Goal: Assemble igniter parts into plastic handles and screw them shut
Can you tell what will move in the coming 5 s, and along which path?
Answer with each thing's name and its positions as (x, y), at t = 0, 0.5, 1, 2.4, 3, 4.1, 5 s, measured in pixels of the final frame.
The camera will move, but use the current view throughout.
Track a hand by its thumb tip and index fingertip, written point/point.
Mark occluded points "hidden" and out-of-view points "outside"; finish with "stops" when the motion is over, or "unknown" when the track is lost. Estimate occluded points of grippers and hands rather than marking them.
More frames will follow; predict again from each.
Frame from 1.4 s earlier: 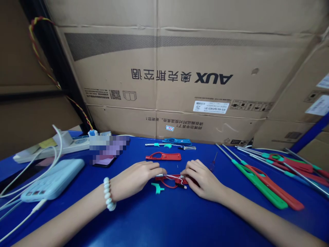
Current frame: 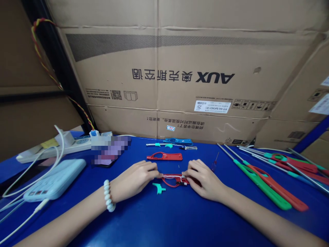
metal igniter tube with wires and teal collar: (161, 177) (168, 176) (127, 177) (129, 176) (129, 176) (139, 173) (141, 174)
left hand: (154, 175)/(161, 179) (168, 176)/(172, 176) (169, 175)/(174, 179) (167, 174)/(174, 180) (167, 175)/(172, 181) (169, 178)/(171, 179) (168, 180)/(170, 181)

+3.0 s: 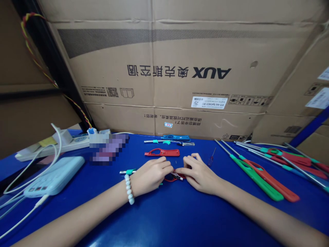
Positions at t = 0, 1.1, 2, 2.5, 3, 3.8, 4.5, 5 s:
metal igniter tube with wires and teal collar: (126, 172) (137, 169) (138, 170) (159, 166) (159, 167) (163, 168) stops
left hand: (164, 170)/(169, 176) (166, 173)/(169, 174) (165, 175)/(167, 176) (153, 165)/(161, 166) (155, 165)/(158, 169) (157, 167)/(157, 173) stops
right hand: (186, 172)/(175, 173) (185, 173)/(175, 173) (185, 173)/(175, 173) (186, 171)/(177, 171) (187, 170)/(176, 171) (187, 169)/(185, 173) (188, 171)/(187, 176) (195, 166)/(185, 173)

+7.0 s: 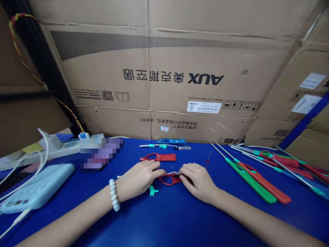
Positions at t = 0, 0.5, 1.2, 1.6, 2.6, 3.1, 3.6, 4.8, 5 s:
metal igniter tube with wires and teal collar: (169, 174) (170, 174) (169, 174) (170, 175) (174, 174) (117, 184) stops
teal plastic trigger: (153, 191) (153, 191) (153, 191) (153, 191) (168, 178) (172, 178) stops
left hand: (155, 174)/(164, 176) (153, 175)/(166, 176) (157, 174)/(166, 176) (159, 177)/(167, 179) (166, 178)/(168, 180) (170, 178)/(173, 178) (170, 175)/(174, 176) (167, 174)/(172, 178) (167, 174)/(171, 178)

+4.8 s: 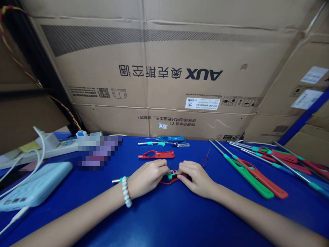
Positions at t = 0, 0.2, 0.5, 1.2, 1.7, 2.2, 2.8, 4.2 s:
red handle cover shell: (158, 155) (158, 155) (158, 155) (158, 155) (158, 155) (158, 155) (158, 155) (162, 149)
metal igniter tube with wires and teal collar: (117, 181) (116, 181) (116, 182) (118, 181) (126, 180) (133, 170) (118, 173) (144, 174)
left hand: (165, 171)/(170, 175) (165, 171)/(169, 175) (164, 171)/(169, 177) (165, 174)/(165, 179) (170, 183)/(165, 184) (168, 176)/(166, 177) (163, 180)/(163, 180) (153, 153)/(155, 153)
right hand: (178, 175)/(180, 180) (178, 175)/(180, 180) (177, 175)/(178, 179) (177, 176)/(180, 181) (176, 182)/(178, 184) (179, 177)/(178, 179) (181, 176)/(174, 176) (179, 177)/(180, 181)

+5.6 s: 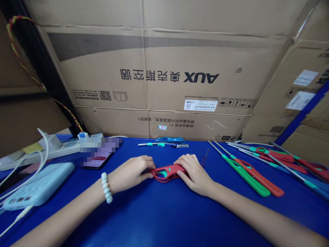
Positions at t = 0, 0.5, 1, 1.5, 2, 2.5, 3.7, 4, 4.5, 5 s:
red handle base shell: (170, 177) (169, 178) (169, 178) (169, 178) (170, 174) (168, 172) (173, 166) (169, 172) stops
red handle cover shell: (170, 170) (169, 172) (169, 173) (170, 173) (170, 170) (168, 168) (173, 164) (169, 169) stops
metal igniter tube with wires and teal collar: (151, 171) hidden hidden hidden (117, 168) (122, 165) (150, 156) (156, 168) stops
left hand: (155, 173)/(155, 174) (155, 174)/(156, 175) (155, 174)/(155, 175) (154, 175)/(154, 176) (156, 171)/(156, 170) (157, 170)/(156, 171) (144, 157)/(143, 151) (157, 168)/(149, 169) (159, 169)/(152, 169) (161, 169)/(152, 171)

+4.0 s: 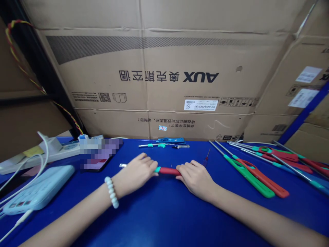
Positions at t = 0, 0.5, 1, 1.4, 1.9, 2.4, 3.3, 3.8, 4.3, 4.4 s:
red handle base shell: (170, 173) (171, 172) (171, 172) (171, 175) (171, 176) (170, 176) (170, 179) (169, 183) stops
red handle cover shell: (170, 170) (171, 169) (171, 168) (171, 172) (171, 173) (170, 173) (170, 176) (169, 178) stops
metal igniter tube with wires and teal collar: (156, 169) (156, 168) (157, 168) (124, 170) (127, 172) (124, 173) (121, 172) (118, 175) (114, 178) (114, 178)
left hand: (157, 170)/(150, 170) (160, 170)/(153, 170) (161, 171)/(152, 173) (163, 172)/(155, 176) (160, 171)/(156, 175) (162, 173)/(156, 179) (160, 176)/(157, 178) (164, 183)/(166, 179) stops
right hand: (177, 175)/(178, 170) (177, 174)/(177, 169) (178, 174)/(178, 169) (178, 177)/(177, 171) (178, 177)/(177, 173) (177, 177)/(176, 173) (173, 183)/(174, 175) (174, 179)/(174, 175) (180, 170)/(172, 170) (180, 170)/(176, 173)

